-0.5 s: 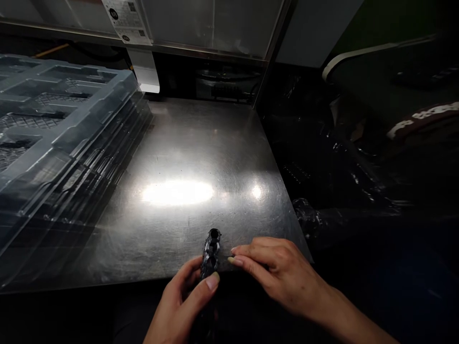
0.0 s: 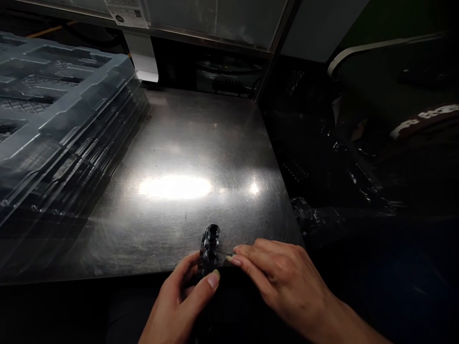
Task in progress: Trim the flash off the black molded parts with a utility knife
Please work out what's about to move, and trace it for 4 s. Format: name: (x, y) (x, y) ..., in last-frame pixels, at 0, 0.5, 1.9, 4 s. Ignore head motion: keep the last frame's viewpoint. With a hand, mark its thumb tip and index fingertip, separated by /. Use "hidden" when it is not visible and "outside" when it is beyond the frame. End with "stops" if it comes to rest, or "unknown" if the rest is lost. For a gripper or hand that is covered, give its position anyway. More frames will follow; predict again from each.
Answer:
black molded plastic part: (209, 258) (207, 261) (193, 242) (210, 268)
utility knife: (233, 257) (232, 256) (249, 262) (264, 260)
left hand: (220, 266)/(215, 252) (217, 267)/(216, 252) (205, 246)/(198, 228) (203, 255)/(195, 232)
right hand: (237, 258)/(233, 265) (235, 256)/(239, 265) (223, 258)/(217, 246) (246, 241)/(233, 219)

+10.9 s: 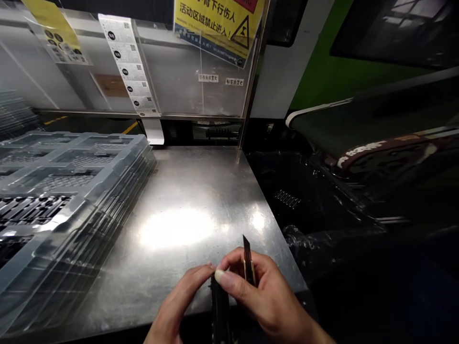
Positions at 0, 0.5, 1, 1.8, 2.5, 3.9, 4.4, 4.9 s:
black molded plastic part: (220, 308) hidden hidden (176, 305) (197, 308) (186, 299) (174, 294) (164, 290)
utility knife: (249, 268) (253, 271) (245, 275) (233, 297) (239, 296) (225, 335) hidden hidden
right hand: (218, 274)/(217, 280) (227, 263)/(227, 280) (219, 278)/(211, 267) (204, 300)/(200, 322) (205, 306)/(200, 285) outside unknown

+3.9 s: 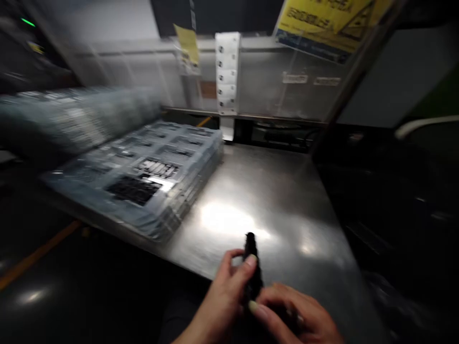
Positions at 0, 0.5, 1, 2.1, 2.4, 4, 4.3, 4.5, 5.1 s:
black molded plastic part: (252, 268) (238, 260) (228, 253) (244, 258) (249, 259) hidden hidden hidden (263, 286)
utility knife: (293, 316) hidden hidden (297, 286) (293, 287) (297, 271) (293, 278) (290, 276) (287, 277)

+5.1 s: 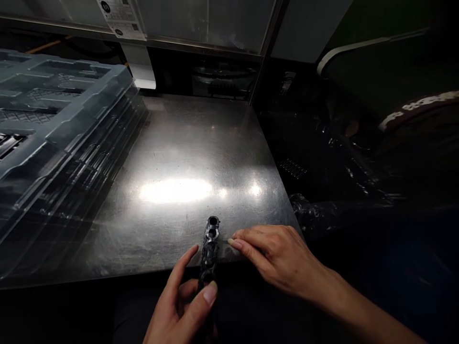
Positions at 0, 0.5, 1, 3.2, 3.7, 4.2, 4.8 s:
black molded plastic part: (209, 259) (209, 259) (209, 258) hidden (212, 269) (210, 264) (208, 260)
utility knife: (231, 242) (229, 241) (229, 241) (253, 240) (278, 231) (241, 240) (233, 251)
right hand: (236, 242)/(229, 247) (235, 242)/(233, 250) (234, 241)/(232, 250) (234, 227)/(229, 233) (257, 224)/(246, 228) (236, 234)/(237, 253) (238, 249)/(239, 259)

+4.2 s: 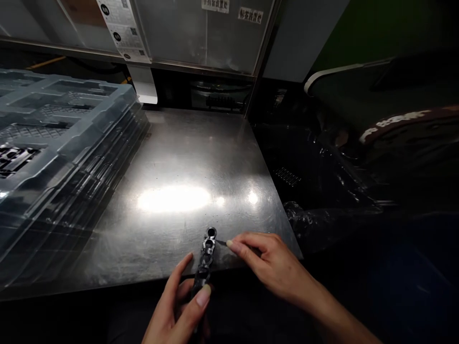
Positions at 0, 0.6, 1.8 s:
utility knife: (237, 247) (229, 258) (231, 258)
right hand: (232, 241)/(233, 259) (234, 256)/(236, 266) (235, 257)/(243, 269)

